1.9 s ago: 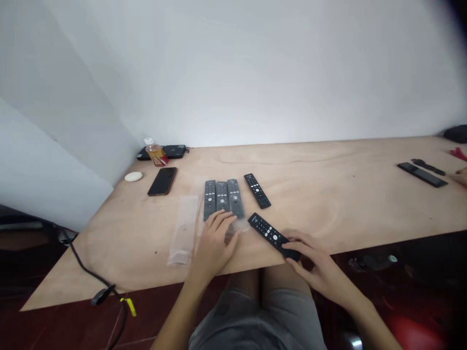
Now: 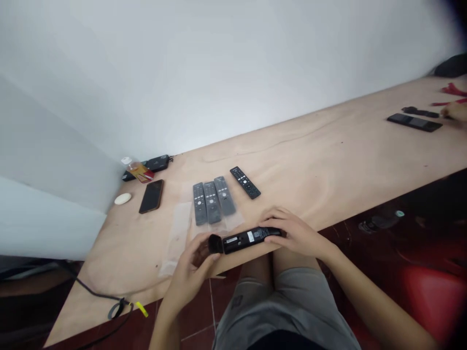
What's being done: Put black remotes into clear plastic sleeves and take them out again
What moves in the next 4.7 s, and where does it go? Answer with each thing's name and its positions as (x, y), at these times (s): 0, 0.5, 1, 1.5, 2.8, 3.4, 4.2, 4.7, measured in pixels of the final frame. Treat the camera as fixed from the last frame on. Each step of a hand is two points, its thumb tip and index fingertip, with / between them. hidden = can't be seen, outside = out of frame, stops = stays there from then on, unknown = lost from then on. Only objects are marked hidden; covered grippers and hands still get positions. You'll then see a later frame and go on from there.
black remote: (247, 238) (252, 237) (260, 231) (265, 242) (259, 237) (249, 235) (241, 242) (270, 233)
clear plastic sleeve: (176, 238) (176, 238) (185, 248) (197, 235) (201, 246) (206, 248) (252, 237) (272, 234)
left hand: (217, 252)/(217, 236) (215, 255)/(221, 236) (200, 260)/(197, 264) (229, 243)/(231, 238) (230, 250)/(233, 233) (244, 250)/(245, 222) (248, 248)/(250, 226) (227, 222)/(231, 208)
right hand: (265, 239)/(256, 228) (265, 240)/(253, 231) (268, 240)/(257, 224) (277, 249)/(262, 236) (271, 247)/(257, 231) (262, 239)/(253, 218) (287, 218)/(283, 209) (294, 246)/(276, 240)

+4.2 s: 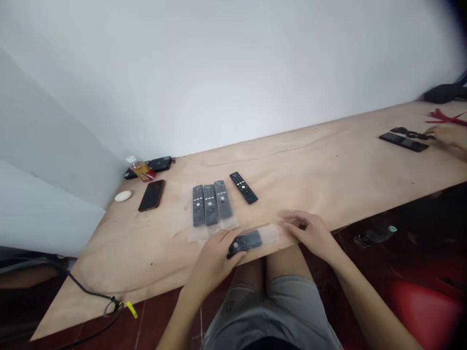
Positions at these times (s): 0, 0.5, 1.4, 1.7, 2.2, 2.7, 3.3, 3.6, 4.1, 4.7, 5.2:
black remote: (236, 244) (265, 237) (229, 194) (233, 197) stops
black remote: (244, 188) (244, 188) (244, 188) (255, 200) (255, 247) (231, 240) (232, 243) (232, 242) (233, 242) (236, 235) (241, 245)
clear plastic sleeve: (247, 240) (266, 238) (230, 197) (235, 202) stops
clear plastic sleeve: (177, 212) (177, 212) (177, 212) (177, 212) (177, 212) (177, 212) (177, 212) (177, 212) (177, 212) (178, 219) (188, 226)
left hand: (243, 251)/(246, 230) (224, 224)/(229, 211) (227, 228)/(231, 213) (223, 228)/(231, 222) (231, 253)/(232, 241) (209, 255)/(211, 251) (219, 242)/(224, 241) (220, 247)/(222, 235) (220, 253)/(222, 238) (182, 238)/(184, 240) (210, 247)/(214, 242)
right hand: (282, 224)/(278, 216) (286, 251)/(270, 244) (236, 200)/(232, 195) (259, 212)/(256, 205) (278, 252)/(262, 232) (255, 244)/(247, 231) (253, 230)/(244, 230) (251, 248)/(242, 233) (251, 246)/(241, 234) (251, 230)/(244, 226) (252, 251)/(244, 233)

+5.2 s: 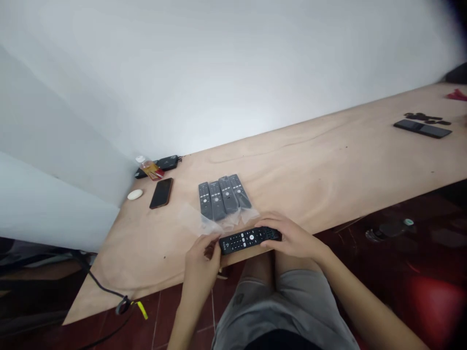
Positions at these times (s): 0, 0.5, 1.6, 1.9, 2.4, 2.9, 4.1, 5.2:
black remote: (250, 238) (249, 235) (241, 236) (241, 238) (243, 235) (238, 237) (271, 199) (256, 194)
clear plastic sleeve: (197, 222) (209, 219) (198, 249) (206, 248) (230, 239) (242, 233) (270, 198) (257, 197)
left hand: (220, 241)/(223, 236) (220, 251)/(227, 237) (243, 242)/(238, 215) (235, 247)/(235, 217) (238, 242)/(240, 213) (238, 243)/(241, 216) (232, 236)/(237, 233) (234, 225)/(240, 226)
right hand: (261, 244)/(252, 227) (260, 241)/(251, 224) (250, 242)/(239, 226) (250, 244)/(239, 228) (261, 229)/(255, 213) (256, 224)/(252, 212) (272, 210)/(268, 201) (264, 216)/(260, 209)

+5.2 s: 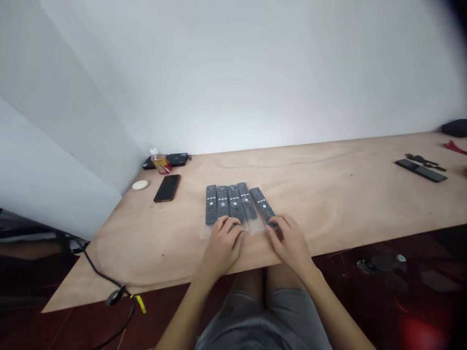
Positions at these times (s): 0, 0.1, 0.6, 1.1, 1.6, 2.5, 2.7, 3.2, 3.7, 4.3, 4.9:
clear plastic sleeve: (265, 209) (264, 209) (263, 207) (262, 207) (261, 206) (261, 206) (261, 206) (261, 206) (261, 206) (261, 206) (259, 201)
left hand: (238, 233)/(244, 235) (236, 237)/(240, 241) (235, 238)/(245, 235) (216, 243)/(223, 233) (220, 239)/(222, 240) (233, 239)/(236, 238) (230, 242)/(237, 243) (215, 238)/(216, 239) (203, 246)/(208, 245) (222, 254)/(229, 235) (230, 243)/(233, 221)
right hand: (269, 229)/(266, 221) (270, 231)/(264, 219) (276, 231)/(269, 226) (277, 228)/(273, 221) (262, 233)/(260, 229) (249, 238)/(237, 228) (247, 240)/(237, 230) (236, 249)/(229, 237) (234, 251)/(231, 250) (263, 237)/(256, 236) (249, 244)/(244, 223)

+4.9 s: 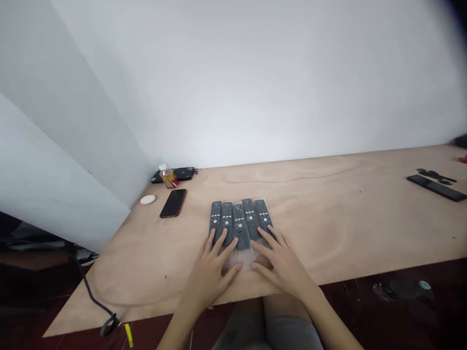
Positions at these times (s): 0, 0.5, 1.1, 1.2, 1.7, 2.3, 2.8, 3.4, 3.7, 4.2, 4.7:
black remote: (215, 221) (217, 217) (221, 250) (224, 258) (227, 260) (227, 260) (229, 263) (257, 259) (298, 258) (254, 278) (212, 225)
black remote: (241, 226) (240, 220) (239, 213) stops
black remote: (252, 218) (250, 213) (249, 206) stops
black remote: (264, 218) (262, 214) (261, 208) stops
clear plastic sleeve: (215, 224) (217, 220) (226, 255) (231, 260) (236, 259) (237, 260) (234, 261) (240, 261) (220, 264) (198, 255) (198, 234)
clear plastic sleeve: (242, 234) (241, 228) (240, 219) stops
clear plastic sleeve: (252, 223) (251, 217) (250, 212) stops
left hand: (234, 265)/(238, 240) (235, 254)/(238, 233) (233, 287)/(236, 259) (238, 295)/(244, 266) (230, 267)/(234, 251) (231, 268)/(234, 251) (227, 272)/(232, 251) (228, 270)/(234, 251) (211, 254)/(215, 245) (198, 265)/(205, 260) (200, 255)/(204, 244)
right hand: (254, 266)/(250, 243) (252, 254)/(245, 235) (258, 262)/(256, 255) (261, 270)/(259, 261) (268, 260)/(266, 259) (267, 253)/(265, 257) (254, 256)/(247, 254) (282, 256)/(279, 254) (318, 259)/(315, 251) (276, 286)/(260, 274) (211, 244)/(212, 236)

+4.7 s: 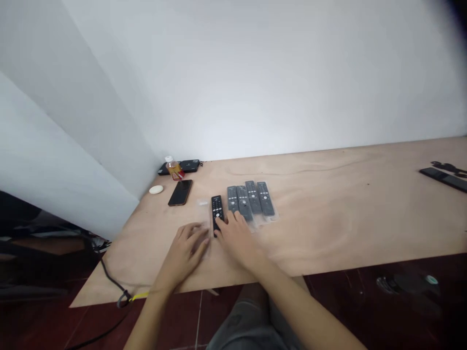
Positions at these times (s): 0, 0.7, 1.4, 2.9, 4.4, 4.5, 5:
black remote: (233, 201) (230, 210) (244, 245) (237, 248) (236, 244) stops
clear plastic sleeve: (233, 203) (229, 213) (245, 250) (245, 242) (243, 237) stops
left hand: (206, 241)/(210, 231) (209, 241)/(212, 225) (208, 242)/(210, 230) (236, 259)/(238, 239) (233, 254)/(235, 238) stops
right hand: (216, 231)/(217, 223) (227, 236)/(228, 224) (260, 272)/(252, 265) (279, 245)/(275, 246) (264, 234)/(265, 247) (264, 234)/(264, 247) (261, 242)/(263, 246)

